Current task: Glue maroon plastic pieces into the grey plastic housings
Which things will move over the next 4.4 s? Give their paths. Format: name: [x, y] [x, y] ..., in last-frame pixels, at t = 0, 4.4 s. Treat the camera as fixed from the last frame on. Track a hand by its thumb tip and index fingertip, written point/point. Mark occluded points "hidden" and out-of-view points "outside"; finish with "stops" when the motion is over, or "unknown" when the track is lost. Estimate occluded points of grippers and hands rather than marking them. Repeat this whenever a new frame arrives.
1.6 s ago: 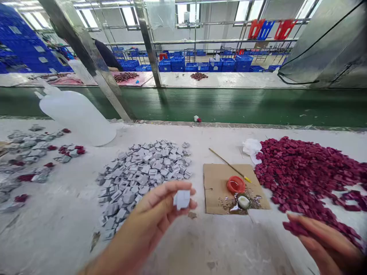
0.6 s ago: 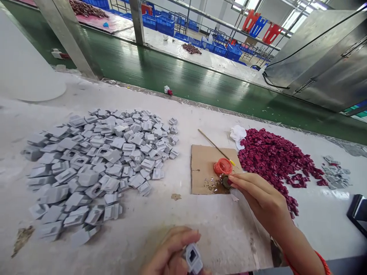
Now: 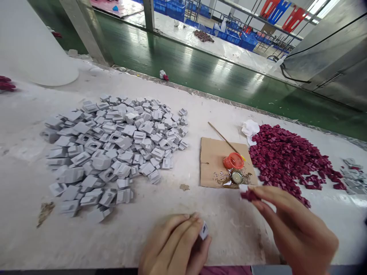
left hand: [198, 233]/[203, 226] [208, 231]/[210, 223]
right hand: [254, 203]/[252, 194] [253, 184]/[240, 175]

